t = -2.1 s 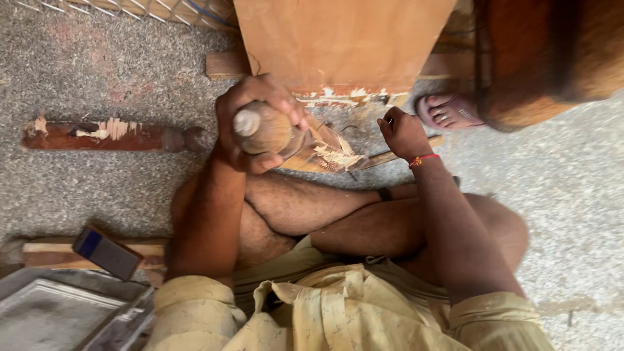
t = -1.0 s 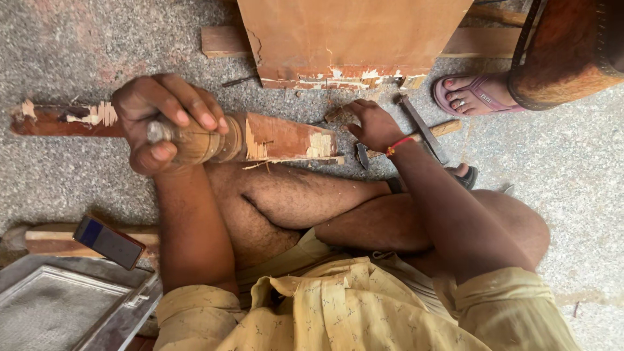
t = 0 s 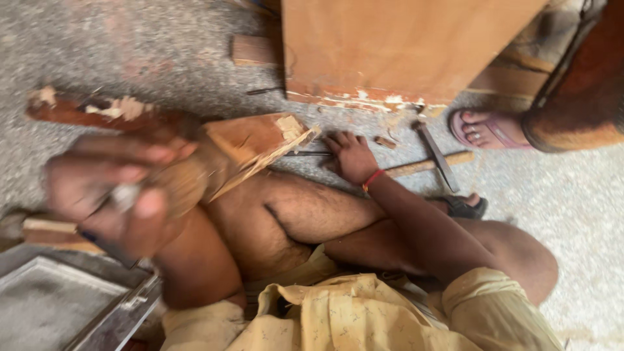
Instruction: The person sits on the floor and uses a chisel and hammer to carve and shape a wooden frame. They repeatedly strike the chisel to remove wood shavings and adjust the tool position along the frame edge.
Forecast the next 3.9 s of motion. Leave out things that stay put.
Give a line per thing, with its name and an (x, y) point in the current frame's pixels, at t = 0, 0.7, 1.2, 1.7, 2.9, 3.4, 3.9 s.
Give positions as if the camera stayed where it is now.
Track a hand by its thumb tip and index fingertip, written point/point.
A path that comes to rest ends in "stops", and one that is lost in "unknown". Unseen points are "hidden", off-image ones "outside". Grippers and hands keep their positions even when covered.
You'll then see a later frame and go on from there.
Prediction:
turned wooden leg with splintered side: (224, 156) (266, 115) (265, 117) (253, 112) (270, 123) (267, 123) (261, 122)
metal pincers: (314, 153) (367, 166) (370, 162) (386, 151) (406, 141) (375, 157) (375, 150)
flat broken wood piece: hidden hidden hidden hidden (333, 169) (349, 163) (378, 193)
left hand: (151, 189)/(131, 167) (217, 71)/(212, 71) (192, 66)/(190, 68) (167, 63)/(164, 65) (189, 72)/(189, 70) (174, 71)/(170, 77) (164, 71)/(162, 76)
right hand: (330, 166)/(328, 136) (383, 190)/(384, 191) (378, 187)/(372, 175) (391, 170)/(391, 150) (406, 151)/(407, 125) (396, 172)/(391, 148) (394, 168)/(385, 133)

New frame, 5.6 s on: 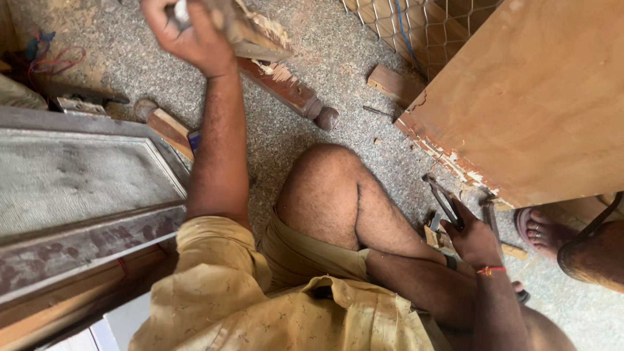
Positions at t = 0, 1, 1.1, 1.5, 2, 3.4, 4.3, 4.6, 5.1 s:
turned wooden leg with splintered side: (244, 29) (277, 68) (283, 60) (280, 74) stops
metal pincers: (444, 200) (444, 219) (444, 222) (433, 229) (421, 219) (424, 221) (427, 222) (430, 223) (435, 217)
left hand: outside (279, 117)/(264, 108) (322, 106)/(312, 94) (437, 95)/(441, 90) (415, 93)/(413, 87) (424, 101)/(422, 94) (404, 84)/(399, 75) (418, 75)/(423, 70) (385, 79)/(383, 67)
right hand: (443, 222)/(455, 198) (453, 240)/(457, 218) (448, 240)/(453, 217) (435, 245)/(438, 224) (426, 244)/(431, 221) (428, 244)/(436, 224) (429, 242)/(437, 221) (435, 241)/(440, 224) (436, 237)/(441, 217)

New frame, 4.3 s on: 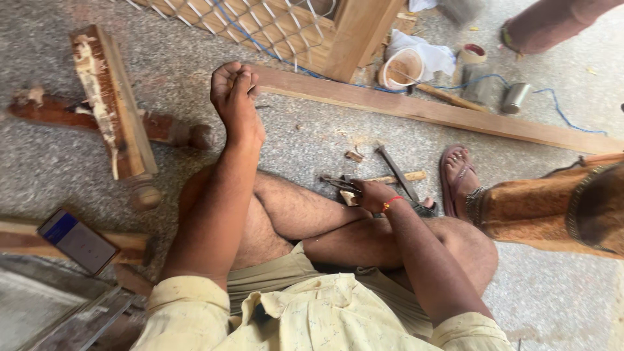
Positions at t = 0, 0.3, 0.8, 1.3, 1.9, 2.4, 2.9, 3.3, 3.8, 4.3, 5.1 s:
metal pincers: (341, 184) (345, 183) (347, 175) (346, 173) (347, 173) (345, 180) (336, 177) stops
left hand: (247, 72)/(238, 65) (257, 58)/(260, 52) (220, 76)/(213, 64) (114, 227)/(42, 260) (103, 220)/(19, 244) (108, 212)/(36, 238) (126, 171)/(68, 182) (241, 141)/(199, 124) (268, 154)/(242, 136) (271, 154)/(249, 136) (270, 154)/(248, 136)

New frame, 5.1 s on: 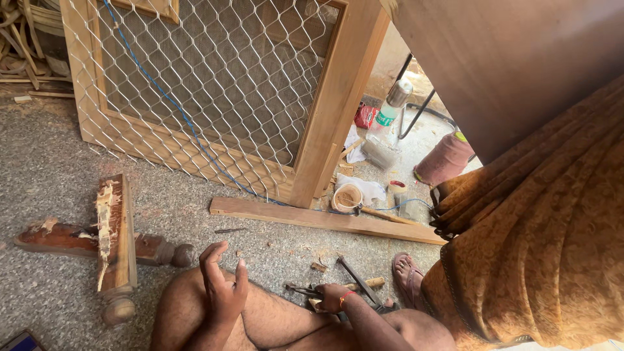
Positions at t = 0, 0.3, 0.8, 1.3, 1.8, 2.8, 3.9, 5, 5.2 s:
long iron nail: (230, 230) (230, 230) (230, 230) (230, 230) (230, 230) (230, 230) (229, 235) (224, 262) (224, 262)
left hand: (241, 261)/(224, 245) (241, 262)/(224, 247) (233, 271)/(215, 253) (233, 272)/(214, 256) (234, 271)/(215, 255) (241, 227)/(226, 215) (225, 237)/(224, 238) (251, 226)/(247, 222) (248, 195)/(246, 186)

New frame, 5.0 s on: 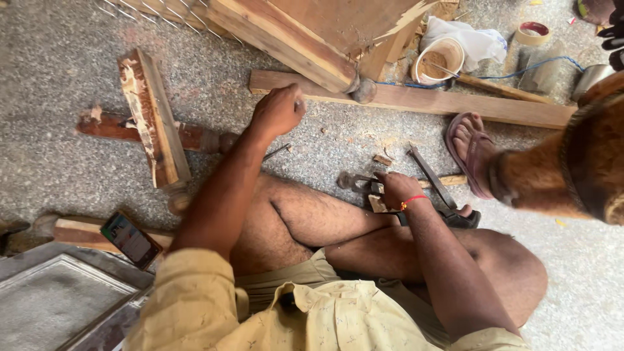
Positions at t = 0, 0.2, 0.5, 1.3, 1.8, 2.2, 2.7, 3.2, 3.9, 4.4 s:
metal pincers: (361, 182) (361, 187) (318, 143) stops
steel chisel: (431, 177) (431, 177) (431, 177) (431, 177) (431, 177) (417, 164) (364, 139) (323, 34) (336, 21) (327, 29)
wooden-handled hammer: (427, 183) (427, 183) (427, 183) (427, 183) (427, 183) (427, 183) (427, 183) (421, 183) (378, 166) (386, 120)
left hand: (301, 105)/(296, 100) (288, 70)/(285, 56) (241, 49)/(226, 36) (231, 47)/(212, 29) (309, 82)/(304, 70) (373, 182)/(371, 161) (370, 140)/(370, 138) (332, 36)/(338, 24) (345, 33)/(340, 24) (341, 36)/(340, 27)
right hand: (387, 195)/(376, 174) (388, 190)/(375, 170) (378, 191)/(380, 167) (464, 127)/(472, 116) (428, 168)/(440, 153) (418, 172)/(424, 168) (373, 164)/(375, 146) (413, 188)/(416, 173) (389, 196)/(390, 178) (386, 157)/(388, 144)

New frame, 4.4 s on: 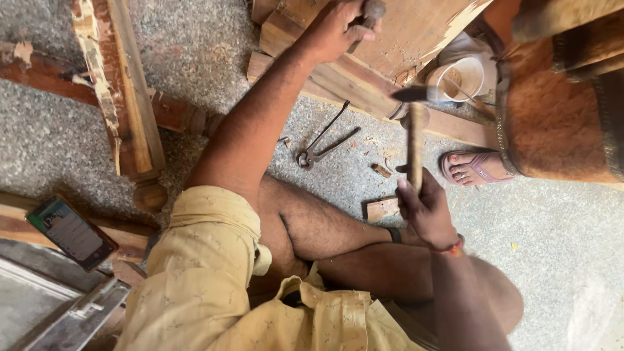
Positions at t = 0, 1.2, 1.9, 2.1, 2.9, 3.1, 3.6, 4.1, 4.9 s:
steel chisel: (367, 21) (377, 17) (385, 5) (385, 2) stops
wooden-handled hammer: (415, 146) (394, 51) (402, 35) (404, 32) (478, 37) outside outside outside (466, 4)
left hand: (377, 33)/(379, 22) (385, 31)/(385, 22) (393, 19)/(392, 10) (393, 19)/(387, 8) (396, 18)/(381, 9) (396, 19)/(381, 10) (395, 18)/(383, 11) (396, 21)/(383, 12) (389, 18)/(378, 9)
right hand: (403, 182)/(405, 168) (432, 106)/(438, 93) (521, 76)/(510, 72) (451, 95)/(454, 93) (458, 85)/(460, 87) (536, 55)/(532, 71) (582, 50)/(566, 75) outside/(607, 77) (488, 86)/(488, 80)

